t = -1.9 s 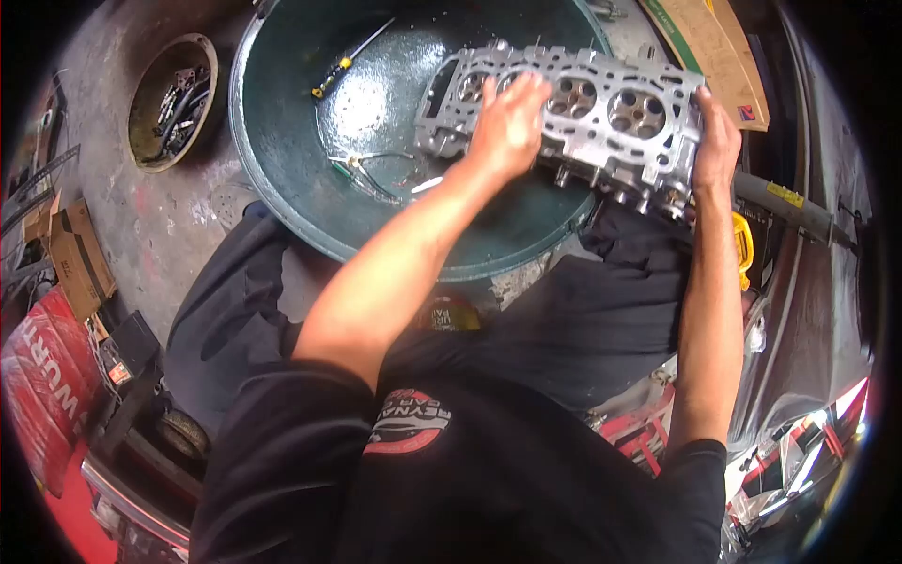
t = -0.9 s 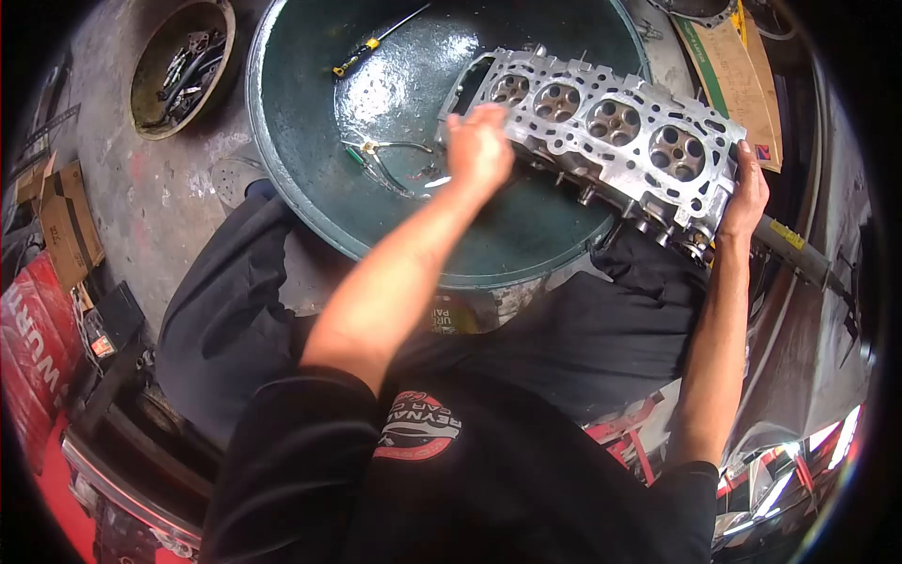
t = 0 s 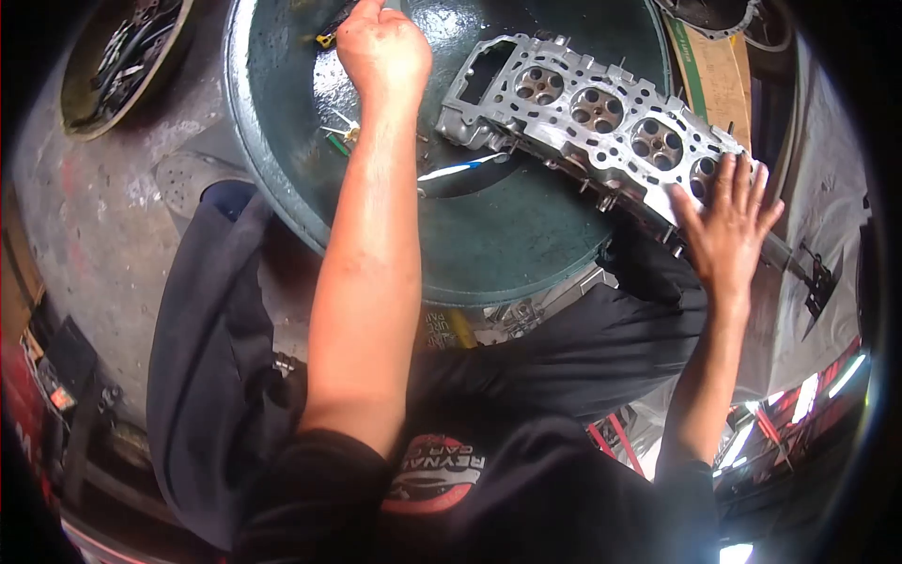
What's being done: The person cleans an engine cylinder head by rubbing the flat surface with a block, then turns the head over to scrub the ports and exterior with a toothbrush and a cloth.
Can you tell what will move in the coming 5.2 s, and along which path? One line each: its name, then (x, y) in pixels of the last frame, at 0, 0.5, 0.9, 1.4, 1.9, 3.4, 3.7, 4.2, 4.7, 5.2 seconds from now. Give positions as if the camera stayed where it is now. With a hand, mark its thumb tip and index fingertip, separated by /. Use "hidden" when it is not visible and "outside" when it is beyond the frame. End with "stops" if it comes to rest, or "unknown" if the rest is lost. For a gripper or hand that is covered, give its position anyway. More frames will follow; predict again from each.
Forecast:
aluminium engine cylinder head: (620, 138) (629, 147) (627, 144) (639, 136) (656, 156) (627, 147) (622, 150) (619, 147) (624, 154) (635, 157)
grey sanding block: hidden (436, 20) (433, 19) outside (520, 34) hidden hidden hidden hidden hidden
left hand: (383, 9)/outside (410, 18)/outside (414, 19)/outside outside (520, 30)/(519, 22) (611, 214)/(619, 182) (607, 190)/(605, 166) (587, 173)/(591, 155) (589, 162)/(612, 133) (607, 157)/(628, 130)
right hand: (685, 190)/(733, 156) (516, 104)/(566, 61) (477, 98)/(509, 54) (778, 172)/(774, 162) (747, 212)/(735, 199) (756, 164)/(739, 147) (755, 163)/(737, 150) (753, 162)/(734, 150) (752, 165)/(735, 152) (756, 165)/(736, 160)

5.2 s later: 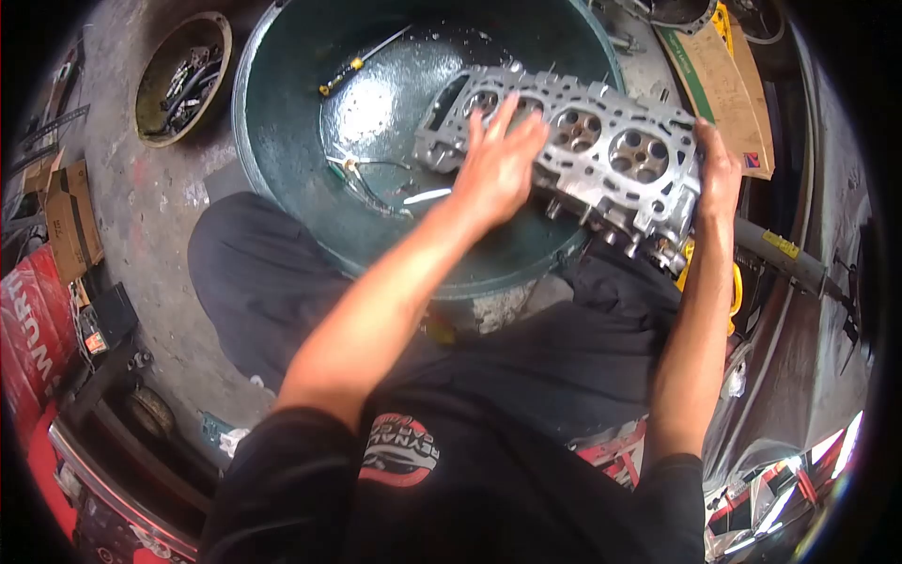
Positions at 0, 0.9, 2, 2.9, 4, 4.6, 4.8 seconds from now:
left hand: (524, 151)/(543, 122) (540, 199)/(564, 165) (623, 240)/(654, 210) (663, 182)/(691, 160) (698, 169)/(713, 142) (569, 112)/(586, 93) (526, 86)/(540, 73)
right hand: (705, 122)/(693, 131) (713, 121)/(695, 130) (722, 122)/(698, 136) (746, 138)/(705, 135) (729, 123)/(699, 123) (707, 119)/(697, 123) (697, 126)/(694, 131)

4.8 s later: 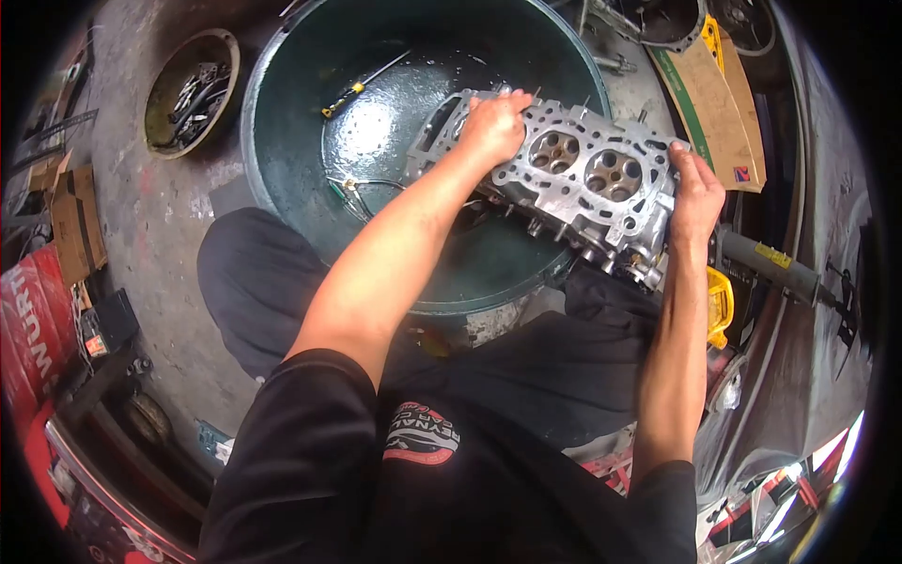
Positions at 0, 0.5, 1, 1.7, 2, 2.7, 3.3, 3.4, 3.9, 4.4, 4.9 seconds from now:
aluminium engine cylinder head: (552, 172) (468, 190) (428, 136) (491, 189) (502, 199) (530, 155) (494, 170) (484, 168) (514, 185) (529, 190) (556, 199)
grey sanding block: hidden hidden hidden hidden hidden hidden hidden hidden hidden (483, 225) (524, 240)
left hand: (515, 113)/(528, 100) (346, 192)/(347, 162) (337, 201)/(339, 183) (378, 169)/(377, 143) (374, 151)/(369, 128) (473, 87)/(485, 82) (386, 98)/(394, 77) (409, 123)/(430, 100) (462, 208)/(497, 182) (456, 242)/(485, 211) (502, 255)/(527, 228)
right hand: (676, 147)/(675, 151) (551, 134)/(560, 98) (444, 5)/outside (593, 175)/(595, 151) (614, 234)/(623, 206) (615, 219)/(632, 215) (592, 226)/(602, 198) (590, 181)/(596, 168) (634, 106)/(627, 105) (641, 121)/(634, 121) (657, 150)/(661, 144)

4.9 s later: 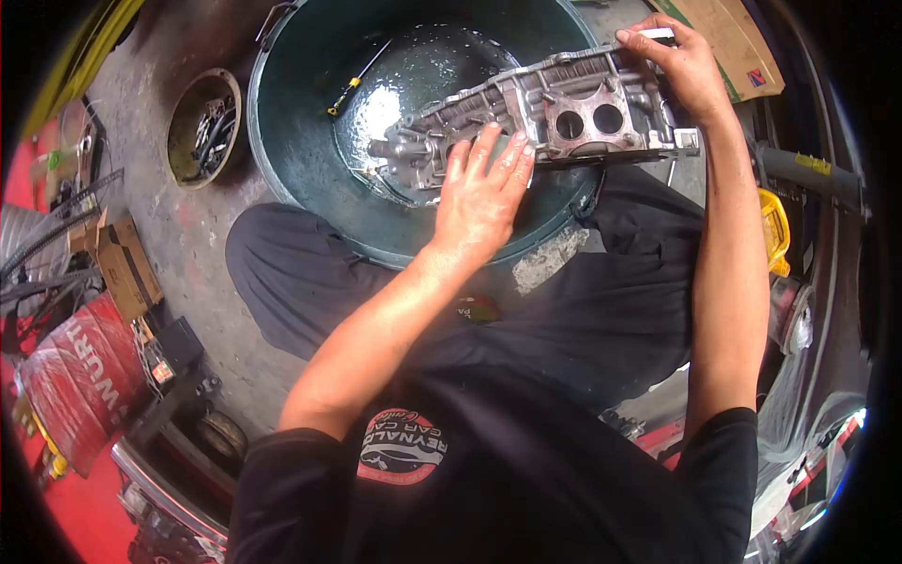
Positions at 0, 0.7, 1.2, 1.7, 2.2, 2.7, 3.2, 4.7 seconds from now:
aluminium engine cylinder head: (547, 120) (575, 118) (604, 130) (607, 135) (609, 142) (609, 145) (598, 142) (605, 137)
grey sanding block: (524, 166) (518, 137) (512, 116) (510, 130) (504, 117) (504, 127) (447, 116) (523, 109)
left hand: (507, 188)/(523, 153) (484, 136)/(502, 105) (532, 131)/(519, 109) (533, 137)/(519, 129) (530, 129)/(507, 127) (531, 138)/(511, 131) (482, 110)/(460, 117) (517, 149)/(541, 118)
right hand: (626, 38)/(632, 35) (628, 36)/(634, 37) (646, 50)/(650, 53) (650, 55)/(652, 56) (651, 61)/(653, 60) (652, 63)/(654, 65) (642, 59)/(649, 64) (643, 58)/(650, 63)

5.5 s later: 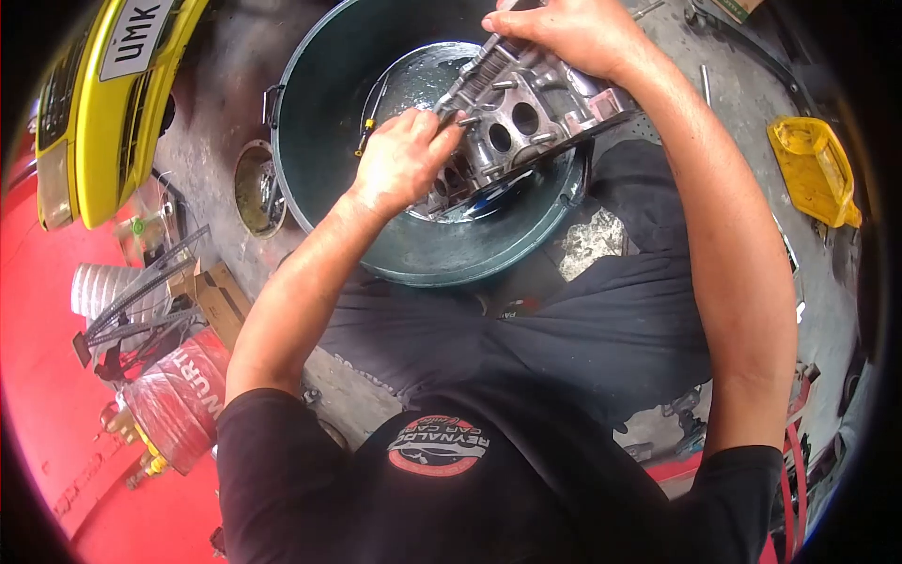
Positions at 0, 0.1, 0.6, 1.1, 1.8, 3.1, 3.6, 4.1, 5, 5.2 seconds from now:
aluminium engine cylinder head: (507, 124) (506, 124) (516, 124) (513, 126) (477, 131) (472, 113) stops
blue and white toothbrush: (486, 200) (486, 200) (486, 200) (486, 200) (486, 200) (492, 213) (389, 157) (458, 151) (467, 165) (465, 167)
left hand: (437, 153)/(459, 118) (438, 144)/(454, 114) (423, 118)/(439, 97) (451, 111)/(470, 97) (359, 190)/(329, 185) (480, 219)/(480, 221) (403, 205)/(382, 166) (457, 194)/(456, 160) (469, 193)/(458, 184) (464, 198)/(456, 193)
right hand: (500, 23)/(517, 22) (500, 21)/(516, 21) (505, 13)/(518, 5) (502, 15)/(518, 17) outside outside (487, 2)/outside stops

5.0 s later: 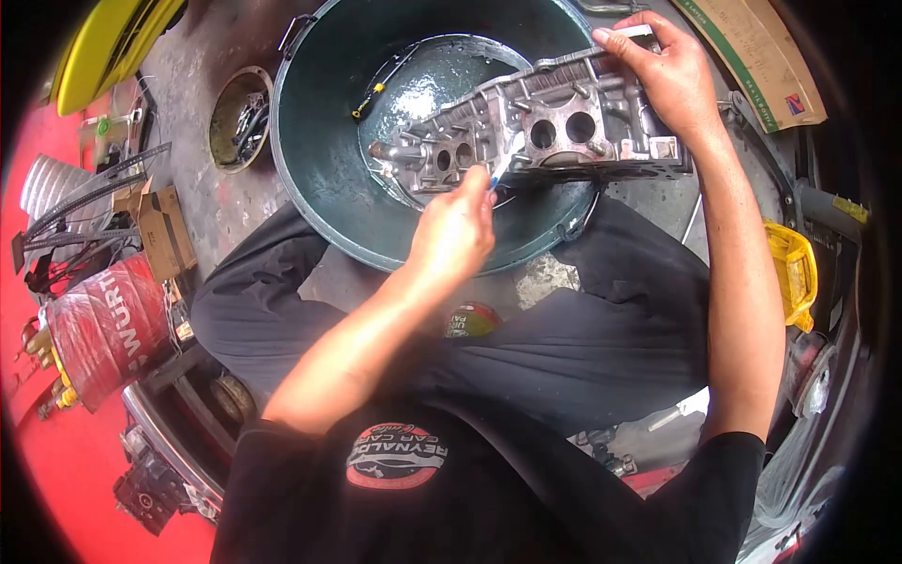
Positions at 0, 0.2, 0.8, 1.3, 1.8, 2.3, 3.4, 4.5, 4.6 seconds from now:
blue and white toothbrush: (499, 172) (497, 174) (462, 173) (476, 146) (483, 152) (470, 67) (490, 74) (440, 103) (459, 129)
left hand: (488, 200)/(481, 187) (483, 203)/(477, 195) (463, 193)/(458, 177) (474, 171)/(471, 144) (470, 185)/(476, 161) (435, 68)/(432, 66) (462, 85)/(467, 80) (431, 148)/(441, 116) (445, 168)/(456, 133)

